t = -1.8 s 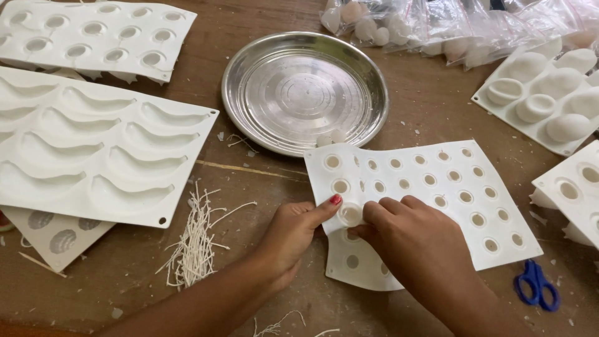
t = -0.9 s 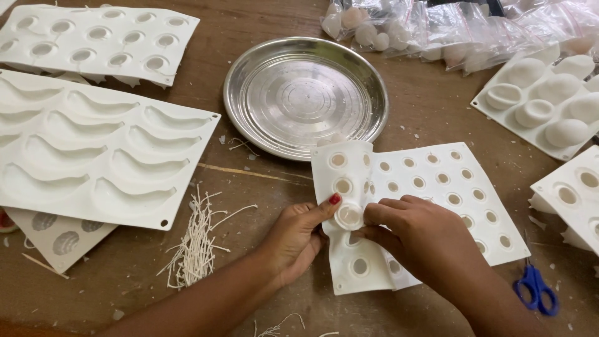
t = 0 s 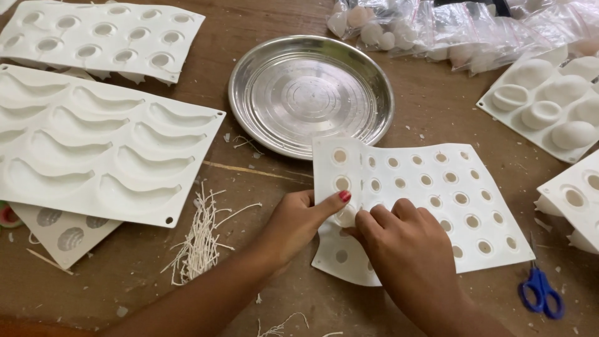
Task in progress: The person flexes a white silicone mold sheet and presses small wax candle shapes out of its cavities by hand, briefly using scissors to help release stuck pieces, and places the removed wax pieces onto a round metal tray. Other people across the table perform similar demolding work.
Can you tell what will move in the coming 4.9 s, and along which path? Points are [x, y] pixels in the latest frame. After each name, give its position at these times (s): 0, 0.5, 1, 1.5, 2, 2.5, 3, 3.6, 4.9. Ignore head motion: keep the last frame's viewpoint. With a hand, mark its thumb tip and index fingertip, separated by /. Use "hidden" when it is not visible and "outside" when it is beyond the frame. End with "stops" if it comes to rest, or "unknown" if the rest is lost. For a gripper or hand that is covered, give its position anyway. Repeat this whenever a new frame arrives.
white silicone mold sheet with small round cavities: [419, 210] [414, 207] [412, 205] [411, 205] [409, 206] [408, 211] [411, 213] [413, 214] [423, 224]
small white wax ball candle: [347, 216] [344, 215] [345, 214] [346, 213] [345, 208] [347, 212] [353, 219] [354, 221] [510, 149]
left hand: [342, 193]/[347, 211] [334, 193]/[342, 206] [334, 196]/[343, 201] [334, 193]/[343, 204] [334, 189]/[341, 203] [342, 193]/[347, 208] [346, 201]/[351, 212] [345, 199]/[348, 215] [334, 212]/[304, 237]
right hand: [353, 238]/[364, 225] [354, 235]/[365, 222] [356, 232]/[363, 217] [354, 229]/[363, 218] [349, 236]/[372, 215] [345, 236]/[362, 202] [347, 230]/[365, 210] [356, 240]/[364, 211] [495, 158]/[513, 155]

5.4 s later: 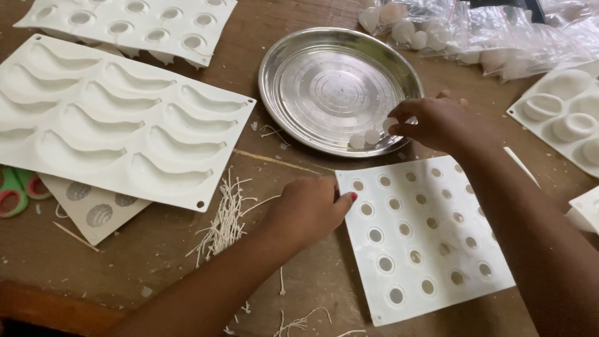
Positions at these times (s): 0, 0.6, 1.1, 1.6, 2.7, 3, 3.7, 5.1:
white silicone mold sheet with small round cavities: [444, 229] [445, 227] [450, 226] [457, 227] [457, 224] [455, 218] [452, 218] [449, 214]
left hand: [352, 198]/[334, 203] [355, 197]/[342, 203] [359, 195]/[347, 195] [365, 188]/[368, 193] [369, 192]/[366, 197] [366, 193]/[368, 196] [370, 194]/[371, 221] [370, 189]/[373, 205]
right hand: [391, 130]/[393, 120] [385, 132]/[386, 124] [389, 133]/[389, 121] [378, 224]/[396, 199] [376, 230]/[399, 204] [383, 225]/[406, 214] [379, 226]/[400, 214] [385, 229]/[397, 220]

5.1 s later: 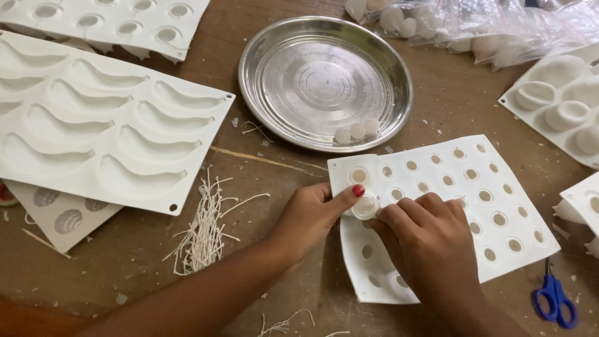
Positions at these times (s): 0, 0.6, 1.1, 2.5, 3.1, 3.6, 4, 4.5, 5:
white silicone mold sheet with small round cavities: [440, 215] [440, 220] [441, 216] [437, 225] [438, 228] [429, 226] [436, 226] [442, 229] [446, 224]
small white wax ball candle: [364, 207] [366, 211] [369, 209] [412, 195] [349, 131] [326, 135] stops
left hand: [356, 189]/[361, 206] [352, 191]/[356, 210] [353, 185]/[356, 206] [348, 187]/[329, 203] [340, 187]/[325, 202] [334, 182]/[315, 203] [332, 175]/[315, 176] [345, 171]/[328, 181] [341, 169]/[342, 180]
right hand: [373, 230]/[386, 222] [375, 230]/[389, 222] [371, 224]/[379, 210] [418, 185]/[403, 193] [348, 132]/[345, 117] [331, 122]/[335, 123] [358, 148]/[358, 141] [343, 210]/[371, 186] [354, 203]/[375, 190]

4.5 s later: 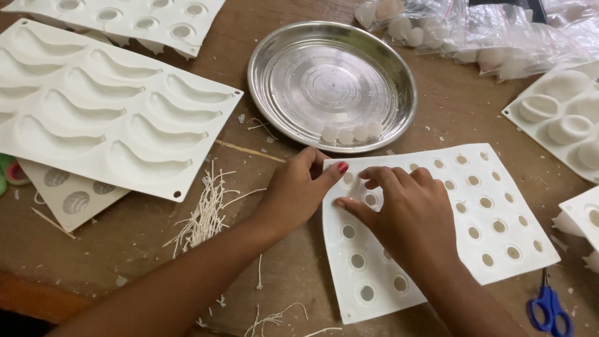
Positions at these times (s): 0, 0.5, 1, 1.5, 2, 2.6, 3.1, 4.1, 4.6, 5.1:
small white wax ball candle: [348, 178] [354, 180] [351, 180] [350, 187] [352, 189] [356, 190] [349, 193] [348, 192] [345, 196] [345, 196]
left hand: [344, 167]/[327, 177] [340, 164]/[341, 176] [345, 165]/[349, 172] [342, 166]/[348, 186] [342, 168]/[348, 189] [351, 172]/[349, 190] [350, 172]/[350, 186] [347, 165]/[351, 185] [356, 175]/[343, 189] [345, 169]/[347, 183]
right hand: [340, 205]/[369, 183] [352, 198]/[373, 186] [357, 200]/[369, 180] [339, 208]/[371, 204] [350, 209]/[371, 200] [346, 207]/[378, 217] [344, 210]/[373, 215] [350, 210]/[368, 206] [346, 217]/[365, 210] [349, 216]/[368, 210]

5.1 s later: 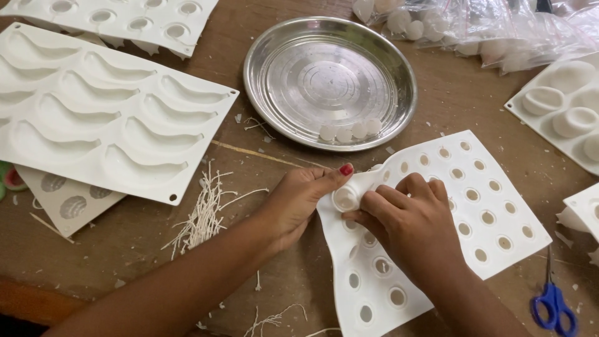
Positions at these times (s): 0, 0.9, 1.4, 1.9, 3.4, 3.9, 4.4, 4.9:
white silicone mold sheet with small round cavities: [434, 228] [430, 225] [427, 225] [427, 225] [432, 228] [422, 226] [422, 233] [415, 229]
small white wax ball candle: [345, 198] [343, 195] [344, 192] [344, 193] [361, 180] [427, 154] [402, 151] [312, 119]
left hand: [345, 171]/[348, 185] [339, 166]/[344, 185] [340, 163]/[338, 188] [344, 167]/[338, 190] [344, 165]/[328, 182] [339, 167]/[329, 172] [332, 177]/[326, 169] [329, 177]/[324, 167]
right hand: [349, 219]/[369, 212] [348, 213]/[366, 205] [337, 220]/[363, 182] [339, 210]/[358, 187] [356, 190]/[359, 168] [417, 163]/[418, 154] [396, 158]/[407, 143] [309, 127]/[310, 114]

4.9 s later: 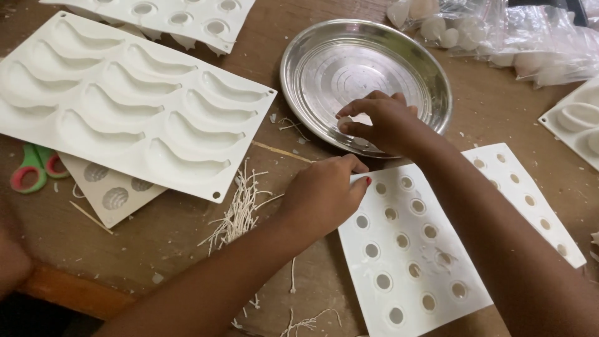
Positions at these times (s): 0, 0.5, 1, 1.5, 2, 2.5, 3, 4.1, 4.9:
white silicone mold sheet with small round cavities: [453, 239] [454, 240] [454, 239] [452, 241] [445, 234] [450, 227] [472, 236] [479, 241] [489, 240]
small white wax ball candle: [346, 124] [350, 133] [348, 136] stops
left hand: [365, 182]/[359, 172] [364, 182]/[356, 176] [363, 181]/[356, 174] [364, 180]/[356, 176] [369, 178]/[362, 173] [385, 184]/[373, 185] [402, 189]/[385, 193] [404, 190]/[399, 201] [422, 192]/[405, 203]
right hand: [342, 132]/[342, 120] [355, 138]/[351, 120] [361, 130]/[351, 126] [465, 173]/[450, 164] [534, 192]/[535, 193] [549, 171]/[557, 167] [412, 222]/[425, 197] [399, 235]/[431, 207] [416, 225]/[440, 213]

